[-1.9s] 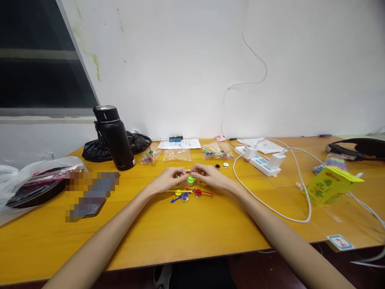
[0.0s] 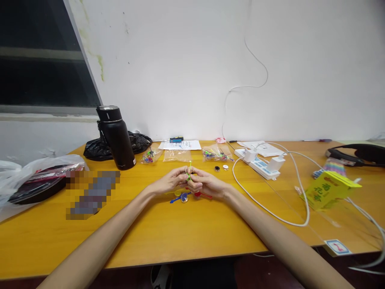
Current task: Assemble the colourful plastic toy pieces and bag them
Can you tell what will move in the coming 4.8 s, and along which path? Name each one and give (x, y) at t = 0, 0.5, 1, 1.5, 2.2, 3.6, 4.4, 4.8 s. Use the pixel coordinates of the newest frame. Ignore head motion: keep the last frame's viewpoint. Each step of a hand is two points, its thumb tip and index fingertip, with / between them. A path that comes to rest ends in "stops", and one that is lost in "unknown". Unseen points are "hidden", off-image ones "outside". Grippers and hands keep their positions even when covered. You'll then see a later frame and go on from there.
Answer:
green plastic arrow stick: (189, 172) (194, 158) (188, 161) (187, 166) hidden (187, 166) stops
green plastic disc: (189, 177) (184, 169) hidden hidden (186, 170) (208, 160) (209, 165) (209, 165)
red plastic arrow stick: (203, 197) (203, 197) (203, 197) (203, 197) (203, 197) (203, 197) (198, 186) (192, 173)
red plastic disc: (197, 194) (197, 194) (197, 194) (197, 194) (197, 194) (197, 194) (197, 187) (191, 173)
left hand: (190, 176)/(191, 178) (186, 165)/(186, 169) (181, 160)/(178, 164) (170, 160)/(172, 159) (185, 166)/(186, 164) (190, 187)/(191, 188) (193, 185)/(190, 186) (190, 171)/(189, 169)
right hand: (191, 176)/(190, 176) (197, 161)/(196, 161) (195, 164)/(195, 163) (197, 167)/(196, 168) (187, 174)/(183, 169) (206, 162)/(205, 162) (193, 177)/(194, 182) (192, 174)/(188, 172)

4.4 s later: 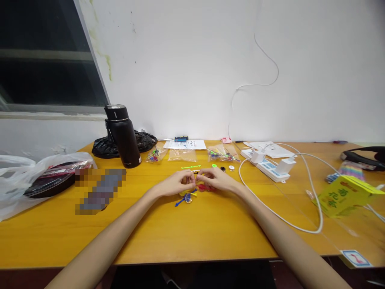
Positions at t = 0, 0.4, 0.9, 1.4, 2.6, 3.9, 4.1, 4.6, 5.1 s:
red plastic arrow stick: (203, 187) (197, 173) (196, 170) (194, 166) (200, 160) (195, 169) stops
red plastic disc: (202, 187) (196, 173) (196, 169) (194, 167) (169, 155) (218, 148) (227, 158) (226, 161) (224, 164)
yellow plastic disc: (183, 193) (183, 193) (183, 193) (183, 193) (183, 193) (183, 193) (183, 193) (185, 185) (188, 177)
left hand: (198, 185)/(195, 187) (195, 171)/(194, 169) (197, 173)/(196, 173) (193, 171)/(196, 171) (169, 150)/(172, 157) (188, 164)/(191, 171) (193, 174)/(193, 179) (195, 190)/(191, 192) (190, 193)/(187, 195)
right hand: (198, 177)/(199, 182) (198, 174)/(193, 172) (198, 172)/(193, 169) (195, 172)/(193, 169) (201, 162)/(199, 161) (217, 152)/(216, 148) (224, 159)/(225, 158) (226, 162)/(226, 163) (202, 166)/(200, 168)

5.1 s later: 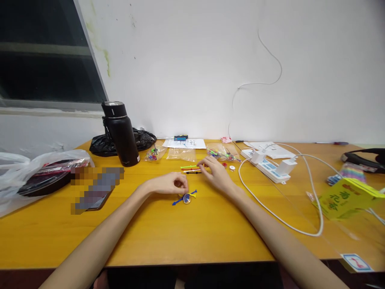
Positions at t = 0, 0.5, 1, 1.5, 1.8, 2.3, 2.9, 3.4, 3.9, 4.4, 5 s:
yellow plastic arrow stick: (188, 193) (192, 168) (187, 165) (190, 170) (190, 170) (204, 153) (194, 168) (192, 177) stops
yellow plastic disc: (187, 177) (189, 169) (186, 165) (190, 169) (191, 173) (180, 165) (170, 156) (182, 159) (192, 165) (215, 162) (216, 168)
blue plastic arrow stick: (183, 198) (183, 198) (183, 198) (183, 198) (183, 198) (183, 198) (183, 198) (183, 198) (183, 198) (183, 198) (190, 186)
blue plastic disc: (186, 198) (186, 198) (186, 198) (186, 198) (186, 198) (186, 198) (186, 198) (186, 198) (186, 198) (185, 196) (185, 182)
left hand: (188, 193)/(185, 195) (188, 169)/(188, 172) (187, 167)/(190, 165) (191, 169)/(193, 173) (191, 172)/(193, 176) (183, 162)/(183, 164) (176, 159)/(173, 155) (183, 157)/(183, 162) (186, 161)/(192, 168) (192, 205)/(194, 195) (193, 186)/(194, 185)
right hand: (201, 165)/(199, 168) (193, 171)/(188, 167) (191, 173)/(189, 164) (193, 172)/(187, 166) (193, 169)/(188, 172) (205, 157)/(202, 154) (195, 171)/(195, 172) (193, 170)/(192, 163) (194, 169)/(194, 165) (214, 163)/(218, 165) (207, 163)/(209, 163)

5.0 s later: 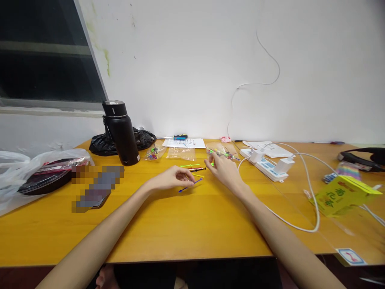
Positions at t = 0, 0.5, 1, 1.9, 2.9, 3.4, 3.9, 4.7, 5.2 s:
blue plastic arrow stick: (190, 185) (186, 169) (191, 168) (196, 167) (189, 161) (190, 170) stops
blue plastic disc: (186, 180) (186, 169) (190, 167) hidden (173, 160) hidden hidden (191, 169) (228, 171)
left hand: (193, 184)/(195, 184) (187, 164)/(189, 167) (191, 168)/(193, 164) (192, 174)/(189, 178) (182, 158)/(180, 160) (177, 158)/(175, 155) (185, 161)/(182, 161) (190, 164)/(191, 166) (180, 161)/(182, 164)
right hand: (206, 162)/(209, 162) (190, 175)/(187, 164) (192, 171)/(190, 162) (194, 170)/(195, 172) (199, 164)/(199, 164) (197, 169)/(197, 169) (198, 173)/(195, 164) (190, 172)/(189, 167) (228, 173)/(229, 171)

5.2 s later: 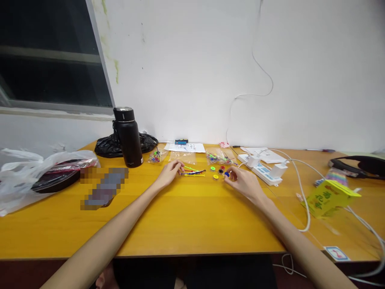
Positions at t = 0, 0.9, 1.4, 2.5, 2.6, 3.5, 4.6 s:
left hand: (183, 164)/(184, 167) (177, 168)/(181, 170) (180, 169)/(179, 175) (180, 165)/(178, 172) (180, 166)/(178, 172) (181, 166)/(182, 172) (178, 167)/(179, 164)
right hand: (226, 176)/(228, 175) (227, 177)/(230, 173) (203, 189)/(209, 195) (204, 184)/(210, 189) (203, 184)/(208, 189) (203, 174)/(207, 180) (214, 169)/(213, 169)

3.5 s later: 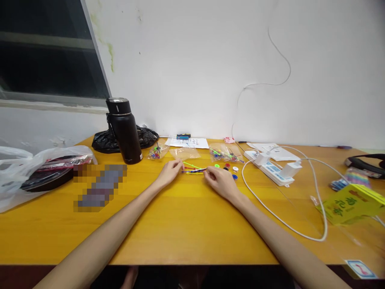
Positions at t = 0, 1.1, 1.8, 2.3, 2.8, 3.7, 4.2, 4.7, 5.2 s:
green plastic arrow stick: (192, 166) (192, 166) (192, 166) (192, 165) (191, 164) (196, 159) (198, 164) (199, 166) (202, 167)
green plastic disc: (217, 165) hidden (211, 162) (192, 162) (183, 158) (189, 157) (195, 163) (198, 165) (199, 165)
left hand: (182, 163)/(184, 170) (180, 164)/(181, 160) (189, 164)/(190, 162) (192, 163)/(192, 163) (185, 158)/(183, 158) (190, 159)/(189, 159) (196, 166)/(194, 165) (198, 168)/(198, 163) (197, 166)/(199, 162)
right hand: (206, 172)/(211, 179) (219, 167)/(217, 166) (212, 165)/(210, 162) (195, 166)/(190, 165) (196, 164)/(195, 166) (202, 164)/(203, 164) (205, 164)/(202, 163) (202, 167)/(202, 170) (201, 169)/(201, 171)

